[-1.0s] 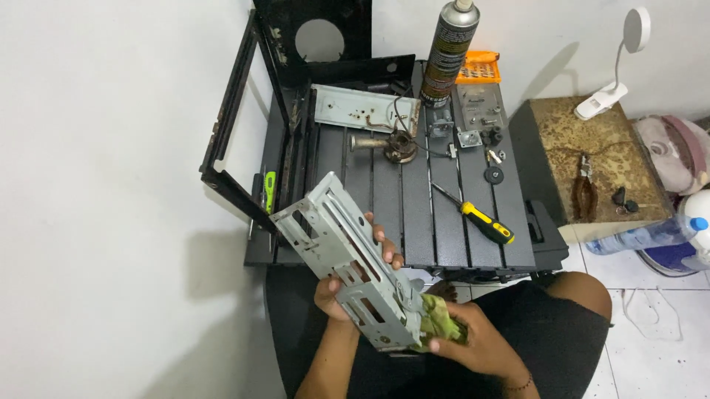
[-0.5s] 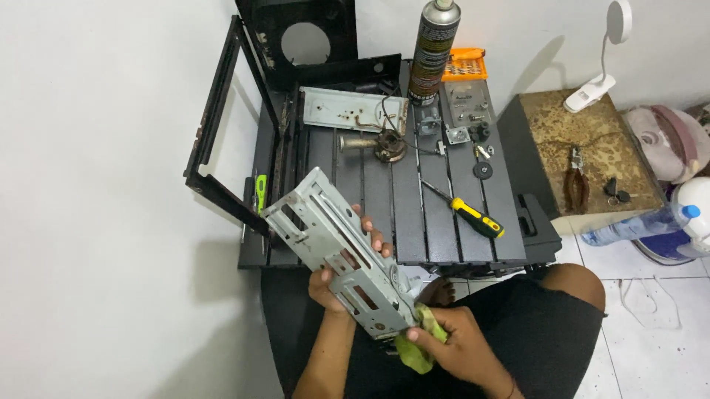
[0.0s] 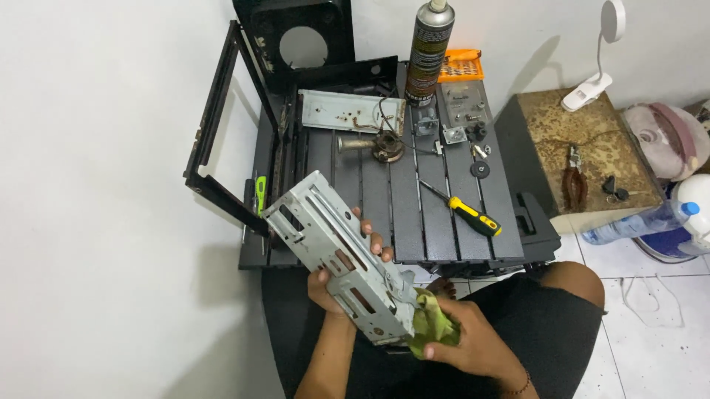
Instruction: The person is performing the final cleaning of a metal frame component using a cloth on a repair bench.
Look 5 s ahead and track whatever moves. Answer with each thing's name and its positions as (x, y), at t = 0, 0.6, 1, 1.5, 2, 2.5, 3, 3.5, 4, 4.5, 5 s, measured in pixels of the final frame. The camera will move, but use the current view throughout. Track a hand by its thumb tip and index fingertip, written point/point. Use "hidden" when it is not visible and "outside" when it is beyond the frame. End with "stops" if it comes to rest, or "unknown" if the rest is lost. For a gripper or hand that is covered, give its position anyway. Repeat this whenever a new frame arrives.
light gray slotted metal frame: (344, 258) (346, 261) (348, 262) (367, 280) (375, 294) (373, 296) (398, 315) (381, 315) (371, 298) (391, 289) (383, 248)
green cleaning cloth: (432, 324) (429, 335) (470, 306) (395, 231) (407, 241) (405, 253) (381, 233) (436, 229) (414, 253) (436, 275) (442, 261)
left hand: (325, 271)/(354, 214) (321, 271)/(352, 214) (332, 267)/(365, 220) (360, 281)/(383, 265) (365, 287)/(393, 277) (367, 289)/(388, 273) (401, 313)/(417, 278) (373, 312)/(395, 282) (345, 279)/(367, 266) (363, 271)/(377, 247) (380, 256)/(387, 239)
right hand: (419, 345)/(411, 312) (418, 329)/(429, 337) (479, 298)/(480, 281) (404, 308)/(390, 258) (400, 305)/(377, 264) (404, 313)/(382, 271) (446, 235)/(449, 262) (491, 201)/(456, 212) (404, 304)/(389, 283) (415, 293)/(412, 265) (451, 267)/(444, 267)

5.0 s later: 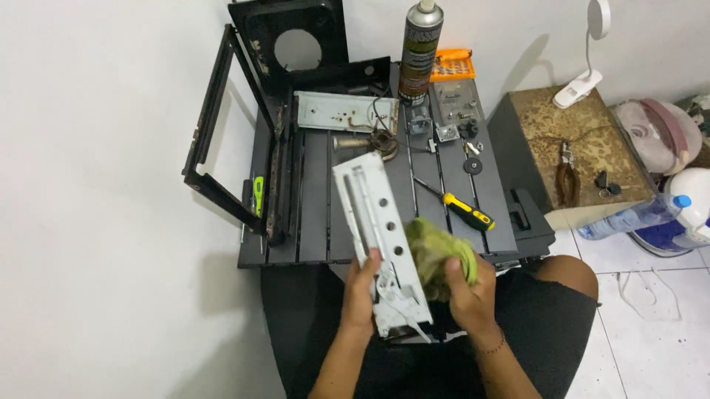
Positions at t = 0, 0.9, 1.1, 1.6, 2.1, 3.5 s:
light gray slotted metal frame: (382, 246) (385, 256) (376, 255) (379, 236) (377, 236) (363, 229)
green cleaning cloth: (439, 257) (417, 238) (398, 257) (408, 229) (417, 261) (419, 302)
left hand: (378, 253)/(386, 237) (380, 259)/(390, 254) (375, 256)/(390, 256) (376, 246)/(381, 231) (375, 243)/(373, 226) (364, 237)/(358, 221)
right hand: (448, 262)/(442, 263) (417, 263)/(403, 236) (403, 296)/(390, 282) (405, 266)/(399, 248) (403, 290)/(403, 274) (411, 286)/(411, 275)

